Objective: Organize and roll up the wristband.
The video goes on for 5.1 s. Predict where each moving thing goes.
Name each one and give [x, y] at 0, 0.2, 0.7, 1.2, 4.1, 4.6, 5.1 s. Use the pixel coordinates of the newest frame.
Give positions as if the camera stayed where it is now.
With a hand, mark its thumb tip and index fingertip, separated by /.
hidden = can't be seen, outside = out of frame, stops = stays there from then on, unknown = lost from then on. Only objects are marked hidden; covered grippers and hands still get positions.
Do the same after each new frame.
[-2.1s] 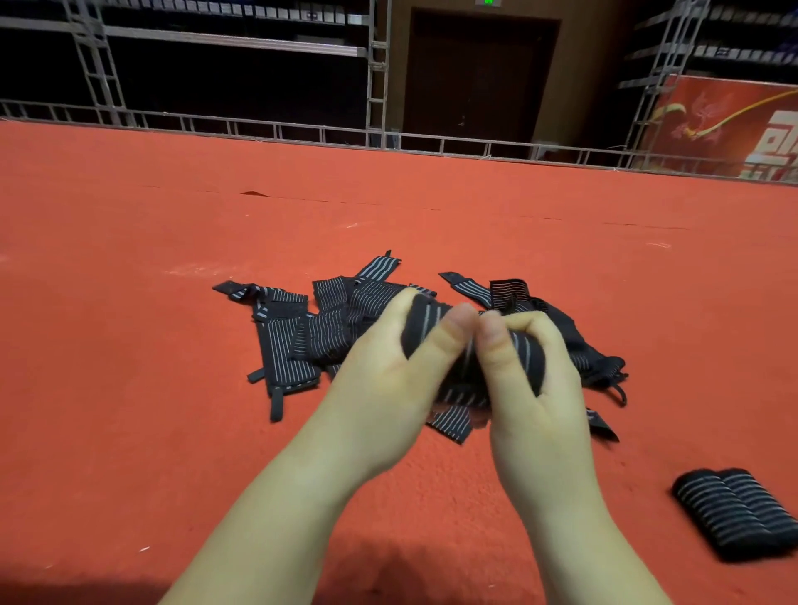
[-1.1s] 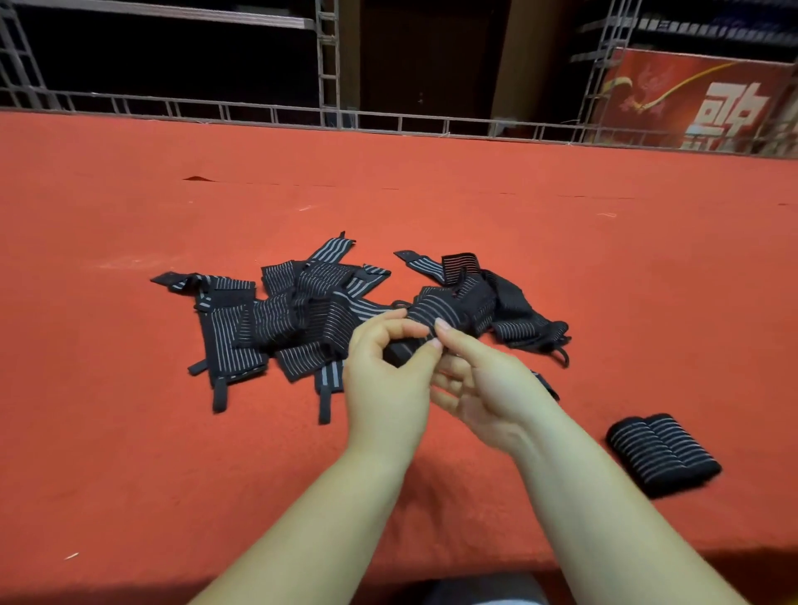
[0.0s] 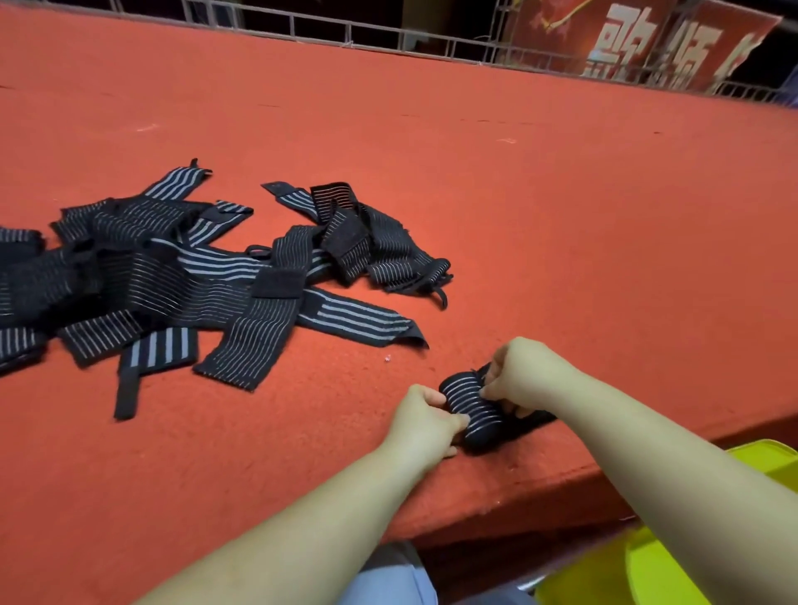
rolled black striped wristband: [473, 409] [471, 412] [456, 399] stops
black wristband with thin white stripes: [268, 309] [268, 309] [268, 309] [232, 305] outside [117, 470] [145, 498]
left hand: [466, 414]/[447, 399] [460, 406]/[440, 392] [232, 348]/[211, 336] [196, 316]/[214, 334] unknown
right hand: [482, 391]/[493, 393] [474, 380]/[480, 375] [282, 352]/[295, 340] [232, 334]/[229, 333] [7, 434]/[41, 429] [202, 438]/[225, 438] [234, 461]/[251, 455]

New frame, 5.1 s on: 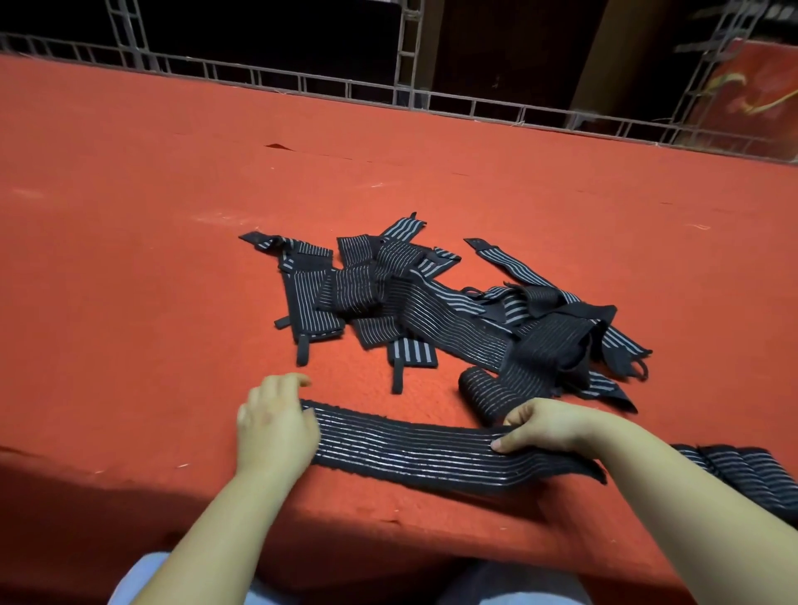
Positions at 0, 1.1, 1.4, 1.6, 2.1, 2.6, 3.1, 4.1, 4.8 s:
black wristband with thin white stripes: [424, 453] [460, 476] stops
black wristband with thin white stripes: [534, 362] [550, 346] [519, 348] [511, 349] [500, 328] [503, 307] [498, 303] [481, 336] [452, 363]
left hand: [303, 415]/[304, 386] [496, 362]/[507, 378] [463, 350]/[469, 344] [481, 350]/[492, 341] [464, 345]/[472, 328] [465, 348]/[478, 329] [414, 329]/[437, 312] [462, 307]/[460, 313] [405, 323]/[408, 330]
right hand: [489, 449]/[506, 449] [501, 390]/[490, 382] [504, 376]/[508, 374] [506, 349]/[486, 373] [526, 324]/[526, 325] [493, 306]/[475, 312] [555, 293]/[545, 293] [553, 296]/[545, 299] [488, 342]/[496, 336]

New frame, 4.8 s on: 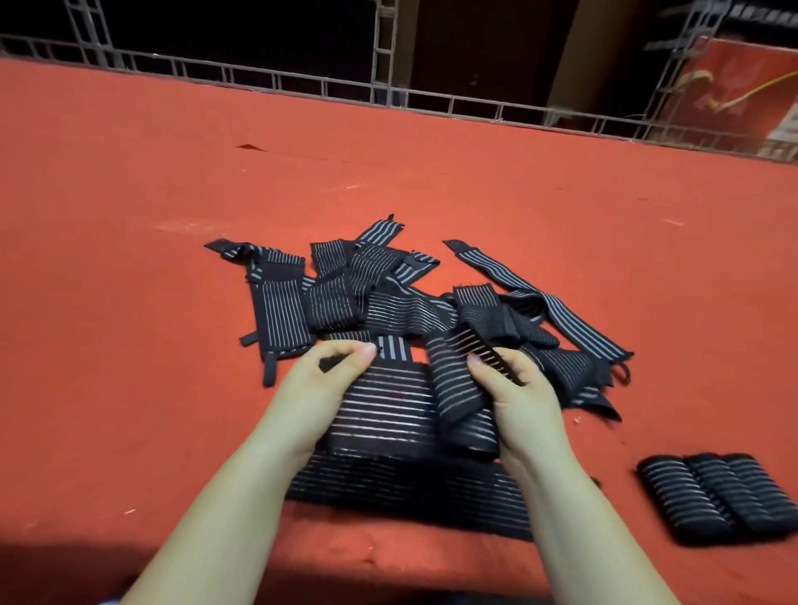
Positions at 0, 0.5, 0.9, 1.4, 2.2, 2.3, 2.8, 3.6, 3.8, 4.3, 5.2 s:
black wristband with thin white stripes: [430, 493] [430, 493] [430, 493] [430, 493] [430, 493] [430, 493] [430, 493] [430, 493] [430, 493] [430, 493] [442, 509]
black wristband with thin white stripes: [418, 402] [414, 449] [383, 468] [338, 467] [324, 462] [331, 460] [372, 478] [380, 480] [409, 467] [408, 481] [430, 485]
left hand: [373, 344]/[377, 351] [386, 412]/[395, 369] [331, 429]/[331, 398] [261, 395]/[257, 410] [281, 407]/[290, 376] [280, 416]/[291, 403] [267, 447]/[260, 462] [263, 450]/[250, 459] [264, 451]/[249, 460] [342, 434]/[332, 426] [329, 432]/[322, 426]
right hand: [464, 360]/[472, 354] [436, 381]/[445, 351] [356, 416]/[381, 439] [327, 454]/[343, 439] [295, 422]/[309, 374] [287, 427]/[305, 425] [299, 444]/[322, 454] [304, 467]/[327, 461] [371, 452]/[402, 445] [421, 470]/[458, 460] [461, 473]/[469, 449]

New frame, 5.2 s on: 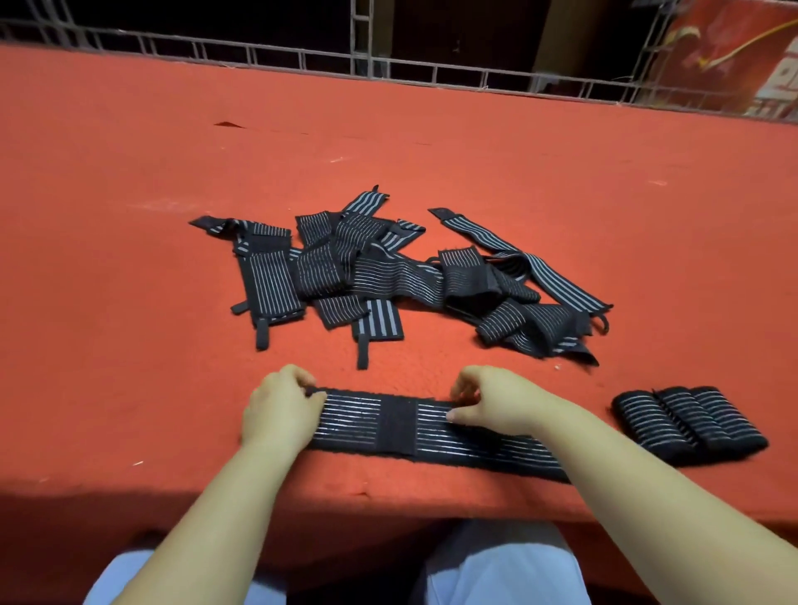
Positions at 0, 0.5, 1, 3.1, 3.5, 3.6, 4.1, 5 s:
black wristband with thin white stripes: [430, 449] [411, 438] [409, 343] [451, 311] [445, 292] [443, 288] [443, 281] [441, 292]
black wristband with thin white stripes: [418, 428] [380, 419] [412, 332] [454, 305] [445, 287] [443, 283] [443, 278] [441, 288]
left hand: [320, 385]/[313, 381] [330, 344]/[328, 337] [420, 178]/[425, 144] [440, 244]/[473, 216] unknown
right hand: [446, 415]/[453, 395] [339, 333]/[351, 297] [473, 139]/[440, 189] [506, 195]/[427, 254] unknown

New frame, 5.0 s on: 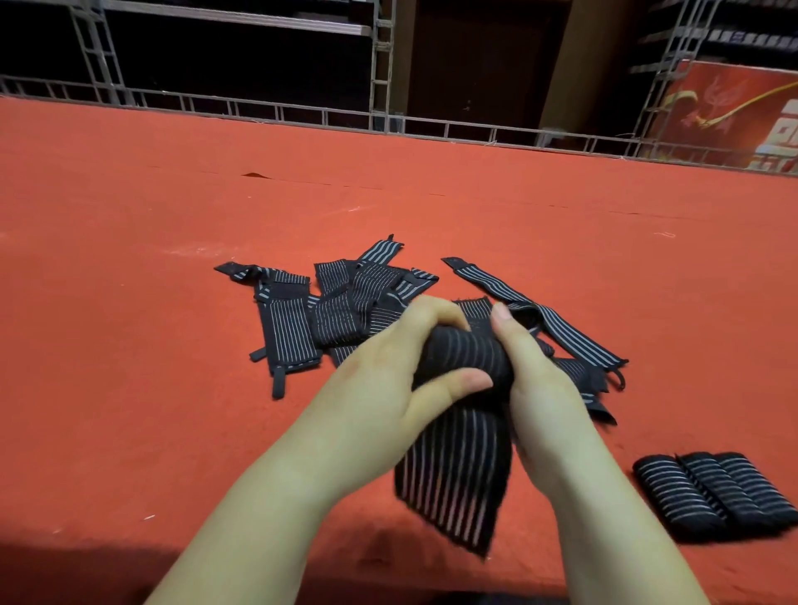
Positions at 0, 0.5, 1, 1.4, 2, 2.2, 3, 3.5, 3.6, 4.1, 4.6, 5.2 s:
black wristband with thin white stripes: [464, 362] [463, 357] [448, 359] [448, 355] [459, 365] [454, 360] [579, 391] [653, 484] [652, 486] [640, 491] [632, 492] [632, 492]
black wristband with thin white stripes: [464, 358] [463, 354] [448, 359] [448, 355] [459, 365] [454, 360] [579, 391] [653, 484] [652, 486] [640, 491] [632, 492] [632, 492]
black wristband with thin white stripes: [577, 377] [577, 377] [577, 377] [577, 377] [577, 377] [577, 377] [577, 377] [577, 377] [577, 377] [577, 377] [594, 338] [569, 297]
left hand: [497, 375]/[475, 340] [494, 365]/[464, 335] [466, 339]/[456, 329] [450, 319]/[448, 338] [469, 338]/[454, 333] [466, 348]/[445, 331] [557, 380]/[567, 387] [649, 474]/[641, 486] [649, 476]/[644, 491] [637, 480]/[610, 483] [526, 393]/[498, 365] [494, 352]/[505, 343]
right hand: [478, 309]/[435, 362] [478, 317]/[456, 355] [472, 323]/[459, 352] [455, 351]/[466, 355] [474, 327]/[449, 349] [481, 316]/[439, 351] [587, 381]/[579, 392] [650, 471]/[670, 486] [648, 473]/[669, 490] [637, 474]/[671, 492] [546, 393]/[568, 349] [611, 331]/[599, 326]

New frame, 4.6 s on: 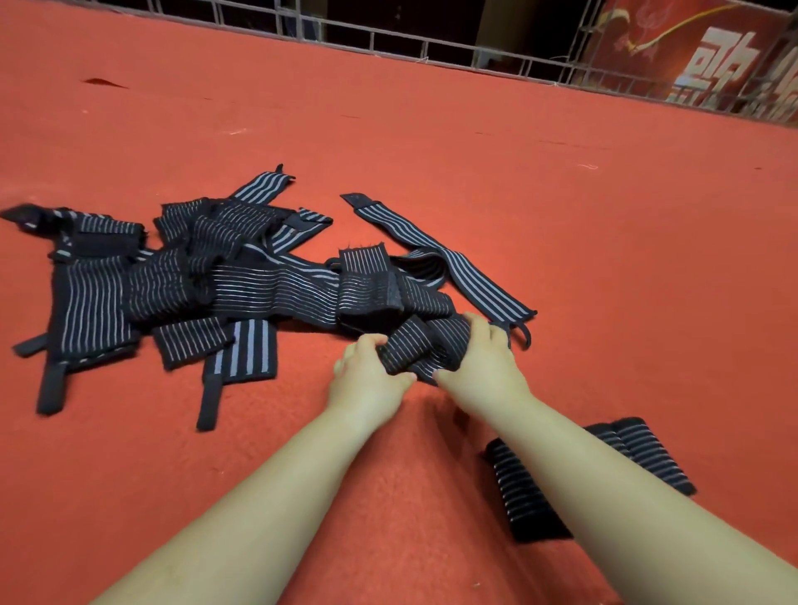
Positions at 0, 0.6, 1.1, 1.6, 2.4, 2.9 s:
black wristband with thin white stripes: [426, 344] [427, 319] [341, 336] [189, 526] [198, 519] [234, 512]
left hand: [412, 369]/[381, 334] [367, 322]/[378, 311] [213, 376]/[219, 315] [25, 496]/[27, 435] [226, 513]/[232, 460] [268, 464]/[271, 433]
right hand: [434, 368]/[464, 309] [511, 286]/[499, 280] [455, 259]/[409, 273] [372, 482]/[377, 437] [406, 475]/[416, 437] [400, 476]/[416, 422]

